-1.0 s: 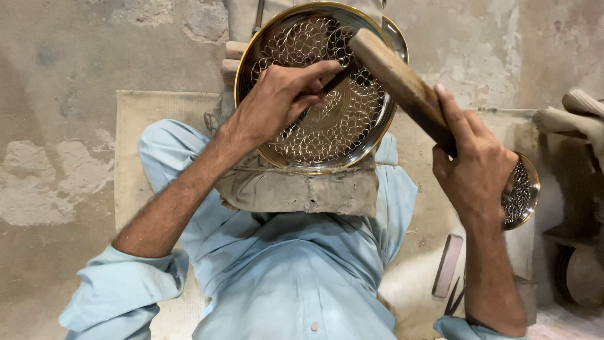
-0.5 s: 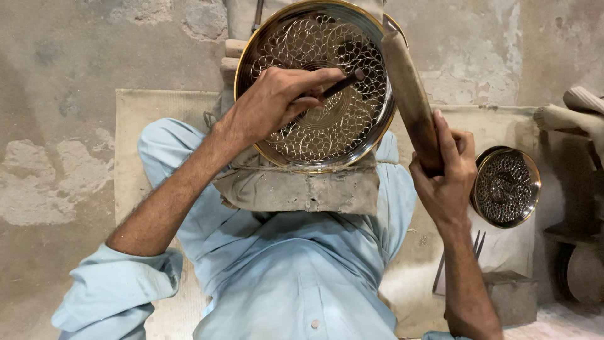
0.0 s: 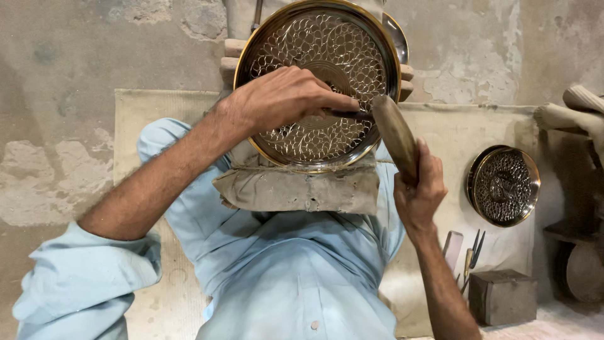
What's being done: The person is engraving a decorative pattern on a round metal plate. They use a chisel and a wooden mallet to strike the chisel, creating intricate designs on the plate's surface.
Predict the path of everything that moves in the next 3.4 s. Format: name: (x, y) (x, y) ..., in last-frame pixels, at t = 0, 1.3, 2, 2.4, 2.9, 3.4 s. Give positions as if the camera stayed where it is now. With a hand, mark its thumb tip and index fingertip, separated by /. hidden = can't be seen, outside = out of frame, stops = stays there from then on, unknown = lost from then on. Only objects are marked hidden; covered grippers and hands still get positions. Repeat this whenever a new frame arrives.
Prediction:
dark metal chisel: (338, 112) (337, 108) (299, 67) (298, 65) (301, 67) (306, 70)
wooden mallet stick: (398, 142) (419, 149) (434, 83) (445, 33) (432, 43) (434, 38)
left hand: (332, 116)/(358, 104) (321, 103)/(357, 96) (306, 73)/(298, 33) (307, 76)/(293, 34) (308, 80)/(301, 41) (309, 79)/(312, 35)
right hand: (402, 174)/(428, 147) (404, 168)/(422, 147) (396, 142)/(412, 117) (468, 56)/outside (465, 65)/outside (461, 74)/(470, 14)

